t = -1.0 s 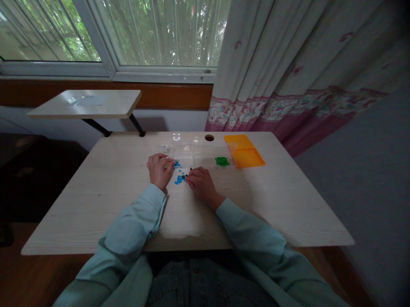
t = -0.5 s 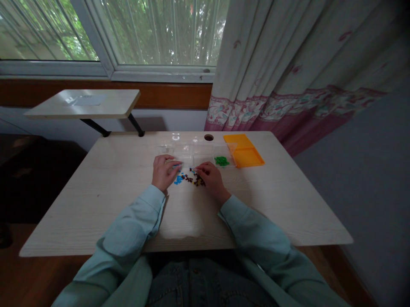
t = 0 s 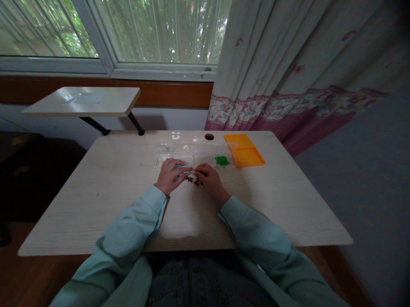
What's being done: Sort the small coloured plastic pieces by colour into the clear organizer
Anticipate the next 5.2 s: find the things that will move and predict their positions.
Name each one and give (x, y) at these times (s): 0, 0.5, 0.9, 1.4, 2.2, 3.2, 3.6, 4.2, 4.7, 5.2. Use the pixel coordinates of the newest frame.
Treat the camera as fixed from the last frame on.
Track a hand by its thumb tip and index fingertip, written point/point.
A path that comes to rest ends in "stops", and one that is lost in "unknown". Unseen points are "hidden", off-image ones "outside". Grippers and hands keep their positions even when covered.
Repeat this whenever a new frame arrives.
small blue plastic piece: (192, 171) (192, 170) (191, 171) (182, 167) hidden hidden hidden hidden hidden hidden
small blue plastic piece: hidden hidden hidden hidden (195, 172) (192, 171) (191, 171) (182, 166) hidden hidden
left hand: (188, 175)/(190, 170) (187, 174)/(188, 171) (186, 174)/(188, 170) (182, 168)/(181, 167) (175, 162)/(175, 161) (188, 175)/(190, 169) (187, 174)/(189, 170) (182, 167)/(181, 166) (177, 164)/(176, 163) (176, 164)/(175, 163)
right hand: (194, 172)/(192, 173) (193, 172)/(192, 173) (194, 172)/(191, 172) (200, 169)/(197, 168) (196, 173)/(197, 174) (193, 172)/(191, 172) (193, 172)/(191, 172) (203, 170)/(203, 170) (202, 173)/(200, 173) (201, 173)/(201, 174)

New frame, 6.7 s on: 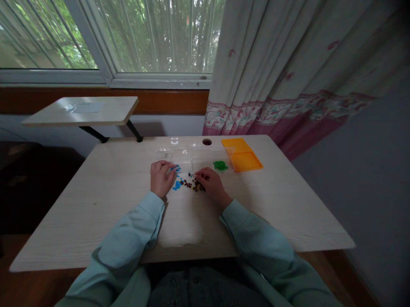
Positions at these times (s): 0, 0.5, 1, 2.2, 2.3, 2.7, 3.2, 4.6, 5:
small blue plastic piece: (195, 176) (191, 177) (189, 176) (176, 167) hidden hidden hidden hidden hidden
left hand: (175, 170)/(176, 167) (187, 181)/(189, 175) (187, 181)/(190, 176) (175, 169)/(175, 168) (175, 169)/(175, 168) (174, 169)/(174, 167) (173, 169)/(174, 165) (187, 179)/(188, 178) (186, 179)/(187, 178)
right hand: (196, 176)/(196, 176) (192, 178)/(192, 180) (192, 178)/(192, 180) (194, 178)/(192, 178) (194, 179)/(192, 179) (195, 179)/(195, 179) (195, 178)/(195, 179) (191, 180)/(188, 177) (191, 181)/(186, 173)

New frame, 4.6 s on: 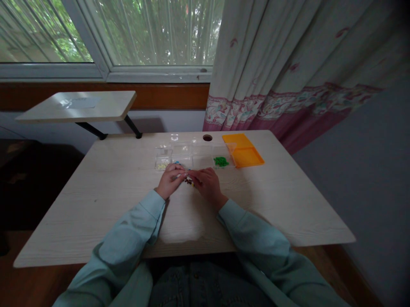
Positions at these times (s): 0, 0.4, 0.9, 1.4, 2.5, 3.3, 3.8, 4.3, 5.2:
left hand: (187, 175)/(188, 175) (186, 175)/(187, 174) (186, 177)/(187, 176) (183, 174)/(183, 172) (177, 167)/(176, 165) (177, 167)/(176, 165) (176, 167)/(175, 165) (175, 167)/(176, 164) (178, 168)/(178, 167)
right hand: (191, 177)/(188, 174) (192, 178)/(186, 170) (192, 179)/(186, 171) (194, 178)/(189, 169) (186, 185)/(184, 181) (189, 182)/(187, 180) (190, 182)/(188, 179) (191, 179)/(189, 177) (190, 181)/(190, 181)

